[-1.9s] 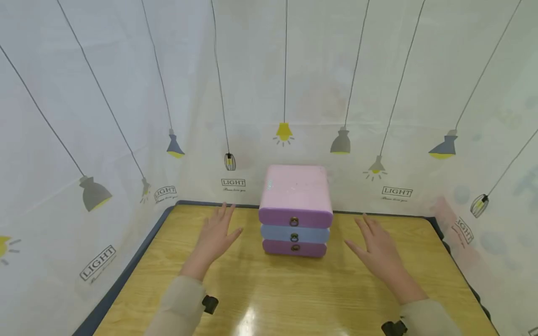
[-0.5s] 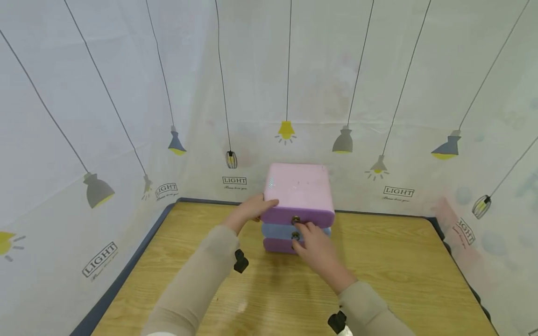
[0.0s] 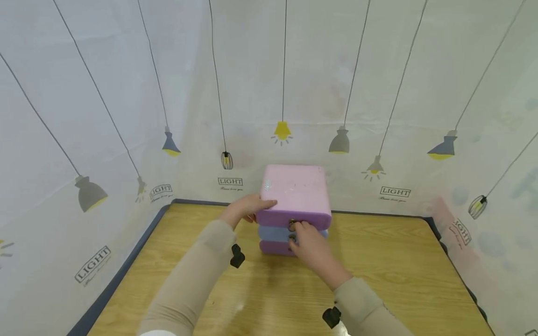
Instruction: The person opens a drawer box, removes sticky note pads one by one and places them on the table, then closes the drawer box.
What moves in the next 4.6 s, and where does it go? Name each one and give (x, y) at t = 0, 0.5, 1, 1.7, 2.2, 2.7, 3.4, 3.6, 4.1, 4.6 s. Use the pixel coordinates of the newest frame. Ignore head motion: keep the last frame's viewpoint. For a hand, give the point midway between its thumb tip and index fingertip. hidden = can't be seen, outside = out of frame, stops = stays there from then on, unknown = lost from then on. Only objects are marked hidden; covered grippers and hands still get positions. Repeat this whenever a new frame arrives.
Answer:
purple plastic drawer: (293, 218) (293, 222) (293, 228) (292, 240) (293, 246) stops
right hand: (290, 232) (291, 233) (292, 243) (294, 257) (291, 265) (289, 271) (289, 246) (292, 233) (297, 225) (297, 230)

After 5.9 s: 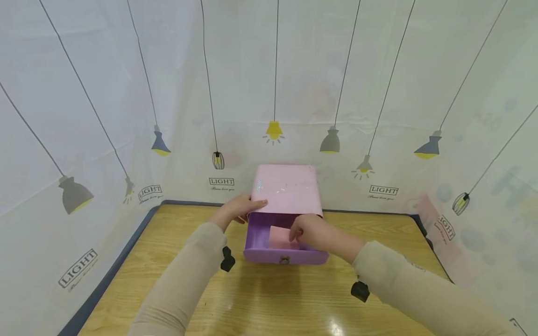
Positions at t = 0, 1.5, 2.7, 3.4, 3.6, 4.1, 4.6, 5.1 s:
pink sticky note pad: (284, 238) (338, 223) (341, 242) (339, 245) (339, 245) (339, 239) stops
right hand: (294, 235) (334, 219) (338, 238) (337, 243) (337, 244) (337, 239) (337, 238) (336, 233)

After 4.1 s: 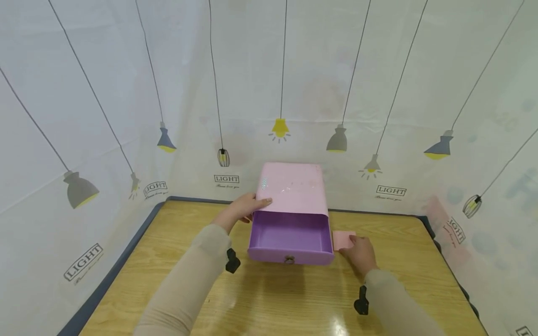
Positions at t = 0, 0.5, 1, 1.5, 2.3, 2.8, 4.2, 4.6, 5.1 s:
purple plastic drawer: (291, 246) (291, 246) (291, 246) (291, 246) (291, 246) (291, 245) (290, 221) stops
right hand: (343, 240) (342, 238) (341, 234) (335, 237) (325, 256) (325, 258) (320, 228) stops

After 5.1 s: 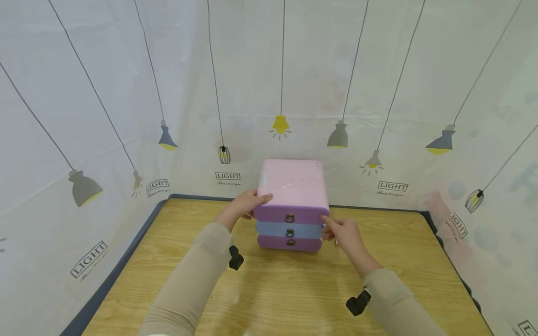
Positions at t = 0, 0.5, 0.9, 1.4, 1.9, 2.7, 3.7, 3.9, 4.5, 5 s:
light blue plastic drawer: (290, 230) (290, 230) (290, 230) (290, 230) (291, 231) (290, 234) (290, 239) (290, 239) (290, 241) (290, 245)
right hand: (320, 221) (298, 238) (288, 239) (288, 239) (287, 240) (291, 230) (288, 242) (288, 243) (287, 248) (286, 252)

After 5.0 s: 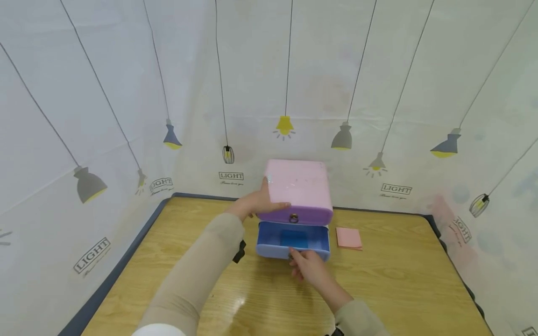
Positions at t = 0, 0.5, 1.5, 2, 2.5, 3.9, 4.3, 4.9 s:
blue sticky note pad: (293, 242) (293, 242) (293, 242) (293, 242) (294, 251) (294, 251) (297, 249) (322, 247)
right hand: (289, 253) (286, 266) (302, 251) (303, 237) (299, 242) (301, 251) (303, 245) (325, 239)

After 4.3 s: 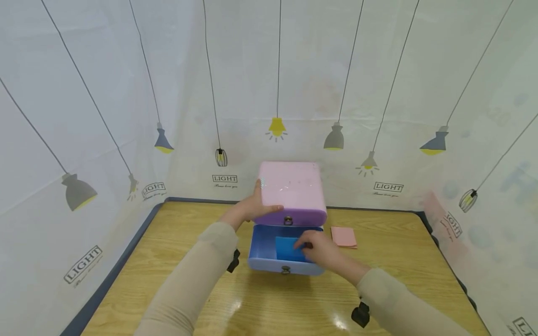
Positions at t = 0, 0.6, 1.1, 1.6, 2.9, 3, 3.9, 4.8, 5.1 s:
blue sticky note pad: (290, 249) (314, 246) (343, 246) (361, 254) (371, 245) (371, 244) (366, 238) stops
right hand: (298, 246) (320, 239) (343, 240) (361, 248) (367, 245) (365, 244) (362, 239) (348, 242) (340, 245)

